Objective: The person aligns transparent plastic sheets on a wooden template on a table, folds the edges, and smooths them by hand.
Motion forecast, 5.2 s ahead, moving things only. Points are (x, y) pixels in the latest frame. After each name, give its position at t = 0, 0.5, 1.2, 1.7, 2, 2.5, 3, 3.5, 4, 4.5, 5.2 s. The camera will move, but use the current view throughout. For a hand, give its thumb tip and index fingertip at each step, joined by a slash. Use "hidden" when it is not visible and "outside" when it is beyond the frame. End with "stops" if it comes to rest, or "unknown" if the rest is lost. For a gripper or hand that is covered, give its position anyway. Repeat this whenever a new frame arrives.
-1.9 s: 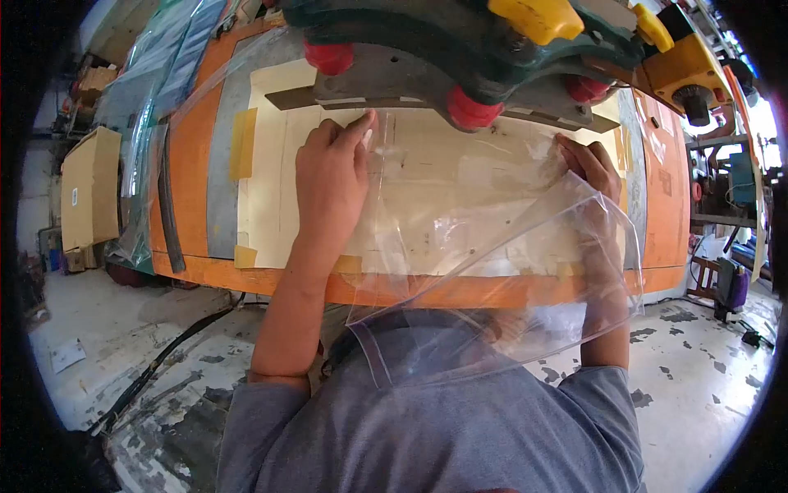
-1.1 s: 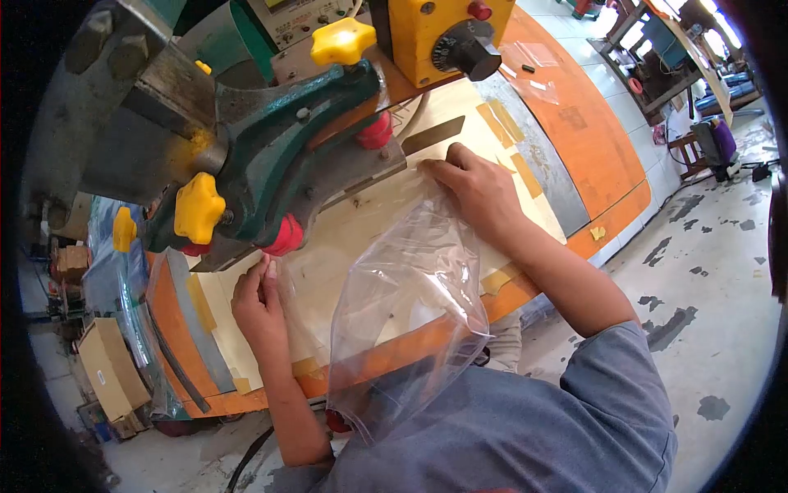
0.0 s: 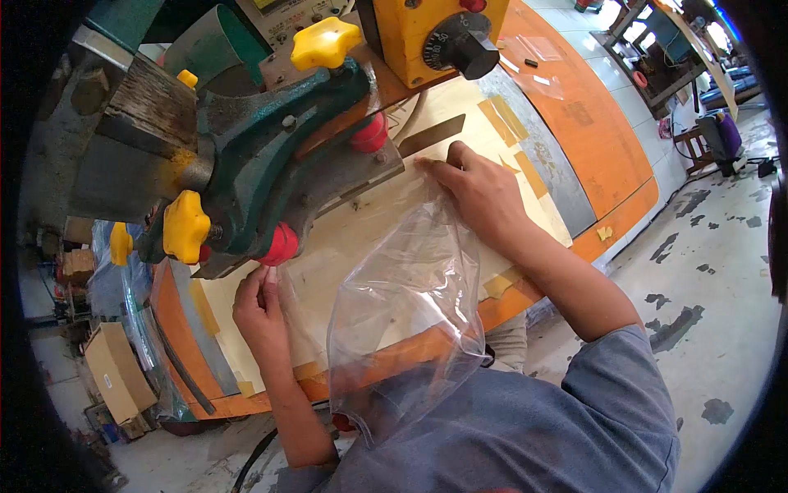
right hand: (438, 179)/(426, 165) (438, 179)/(425, 165) (443, 181)/(431, 168) (447, 181)/(434, 167) (447, 187)/(430, 166) (445, 187)/(432, 167) (450, 189)/(431, 167) (452, 188)/(429, 167) (450, 186)/(429, 168) (447, 186)/(426, 168) (444, 192)/(421, 169)

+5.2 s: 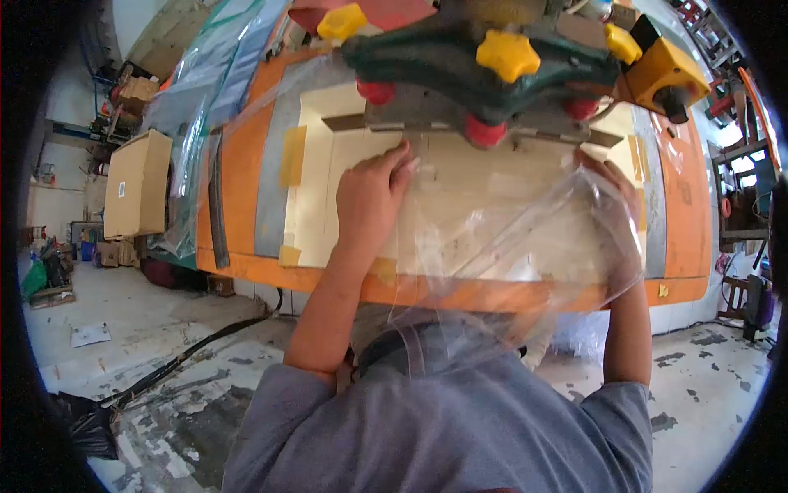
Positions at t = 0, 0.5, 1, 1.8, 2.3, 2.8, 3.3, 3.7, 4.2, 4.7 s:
clear plastic bag: (505, 246) (507, 244) (503, 256) (499, 240) stops
left hand: (411, 167)/(406, 146) (410, 167)/(405, 150) (412, 198)/(410, 177) (407, 211)/(411, 185) stops
right hand: (586, 181)/(580, 153) (590, 182)/(585, 159) (600, 208)/(598, 190) (602, 219)/(591, 192) (604, 219)/(592, 190) (600, 209)/(584, 174) stops

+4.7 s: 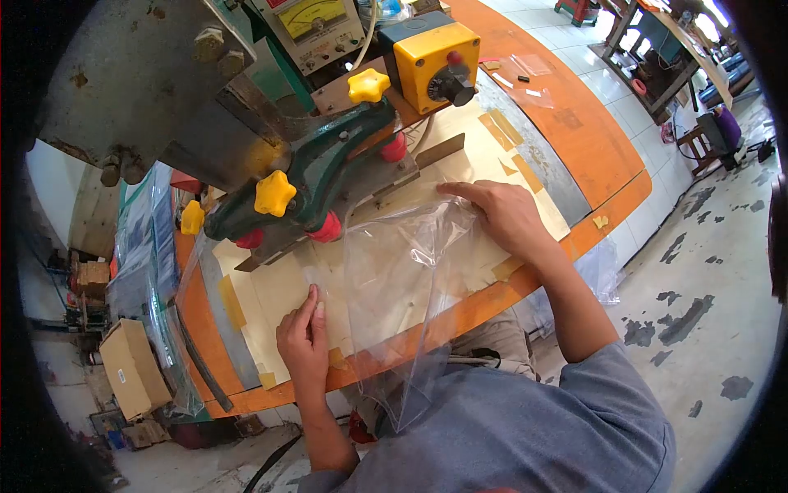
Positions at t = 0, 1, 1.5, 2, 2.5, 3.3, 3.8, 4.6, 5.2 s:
left hand: (319, 310)/(313, 288) (321, 311)/(313, 288) (321, 310)/(312, 288) (317, 312)/(309, 289) (321, 314)/(306, 291) (319, 312)/(300, 290) (322, 309)/(308, 291) (306, 268)/(302, 273) (306, 261)/(300, 266)
right hand: (477, 206)/(446, 188) (474, 206)/(447, 189) (476, 207)/(447, 189) (474, 207)/(445, 188) (474, 207)/(442, 188) (466, 194)/(455, 175) (469, 194)/(462, 176) (452, 166)/(461, 176) (442, 180)/(452, 178)

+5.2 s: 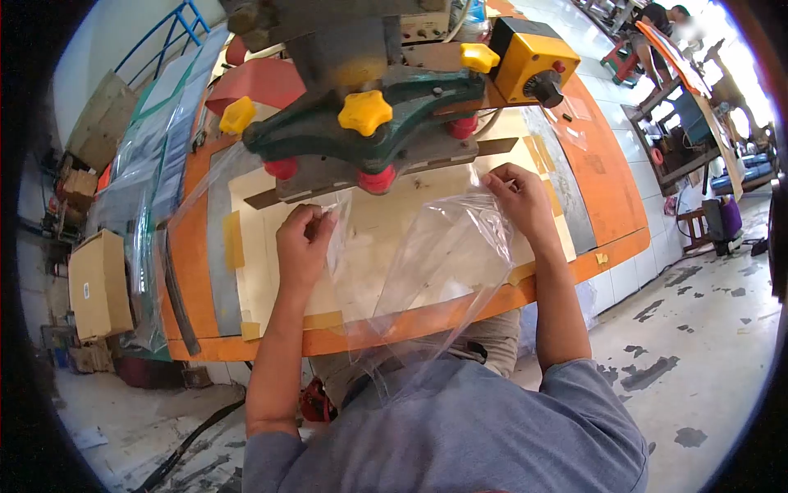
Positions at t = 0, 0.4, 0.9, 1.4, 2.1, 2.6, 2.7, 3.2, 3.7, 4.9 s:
clear plastic bag: (421, 274) (419, 271) (420, 276) (439, 286) (440, 300) (425, 303) (425, 302) (425, 299) (423, 298) (434, 298)
left hand: (333, 217)/(324, 221) (334, 217)/(327, 221) (332, 213)/(324, 222) (332, 226)/(320, 241) (305, 253)/(309, 253) (292, 250)/(294, 260) (289, 250)/(293, 260) (295, 246)/(296, 236) (300, 241)/(299, 205) (288, 236)/(296, 215)
right hand: (484, 180)/(490, 182) (485, 173)/(487, 175) (487, 183)/(487, 182) (503, 181)/(502, 188) (530, 188)/(535, 196) (521, 188)/(530, 197) stops

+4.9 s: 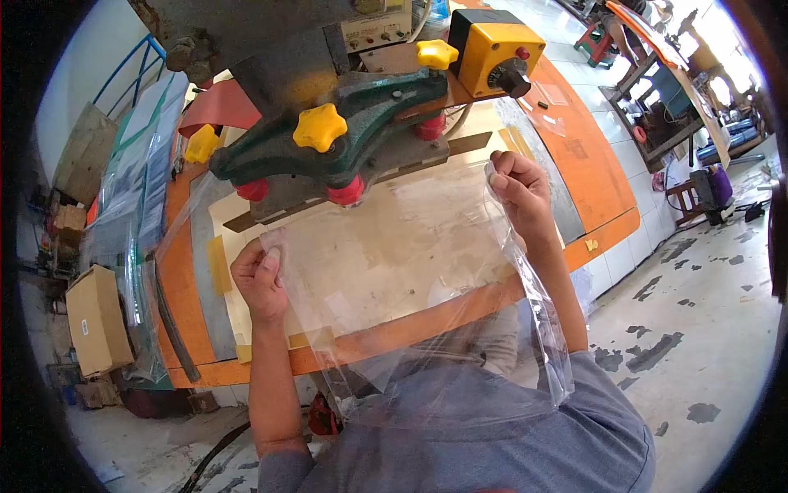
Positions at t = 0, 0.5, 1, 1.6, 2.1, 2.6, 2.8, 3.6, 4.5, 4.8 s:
clear plastic bag: (419, 306) (418, 302) (424, 303) (428, 314) (451, 317) (458, 328) (417, 357) (404, 345) (368, 317) (417, 315)
left hand: (268, 257)/(274, 235) (271, 256)/(284, 261) (290, 247)/(308, 252) (301, 271)/(320, 267) (287, 378)/(329, 353) (240, 391)/(309, 415) (284, 331)/(366, 360) (282, 314)/(331, 249) (208, 326)/(213, 254) (218, 360)/(264, 285)
right hand: (494, 180)/(503, 190) (494, 180)/(502, 188) (493, 180)/(497, 187) (482, 182)/(488, 191) (531, 280)/(511, 228) (553, 264)/(544, 246) (525, 300)/(521, 286) (494, 353)/(487, 289) (526, 296)/(524, 300) (600, 256)/(592, 261)

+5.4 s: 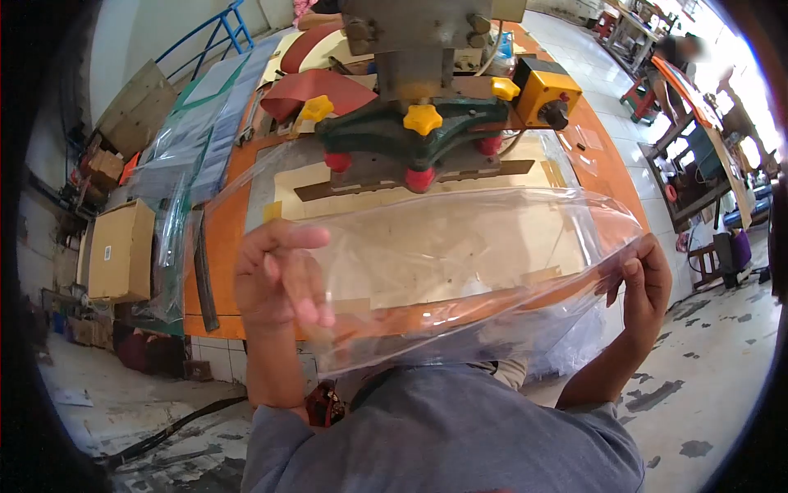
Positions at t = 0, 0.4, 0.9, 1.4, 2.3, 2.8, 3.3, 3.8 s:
clear plastic bag: (474, 274) (473, 287) (542, 326) (524, 320) (505, 286) (488, 279) (476, 264) (480, 262)
left hand: (259, 264)/(319, 230) (369, 255)/(399, 220) (511, 290)/(528, 254) (507, 303)/(522, 270) (365, 257)/(350, 229) (378, 210)/(332, 117) (344, 184)/(367, 147) (366, 190)/(376, 188)
right hand: (634, 256)/(627, 264) (617, 230)/(613, 221) (550, 307)/(550, 251) (581, 255)/(586, 246) (658, 218)/(660, 209) (605, 254)/(598, 209) (584, 223)/(589, 220) (593, 218)/(600, 221)

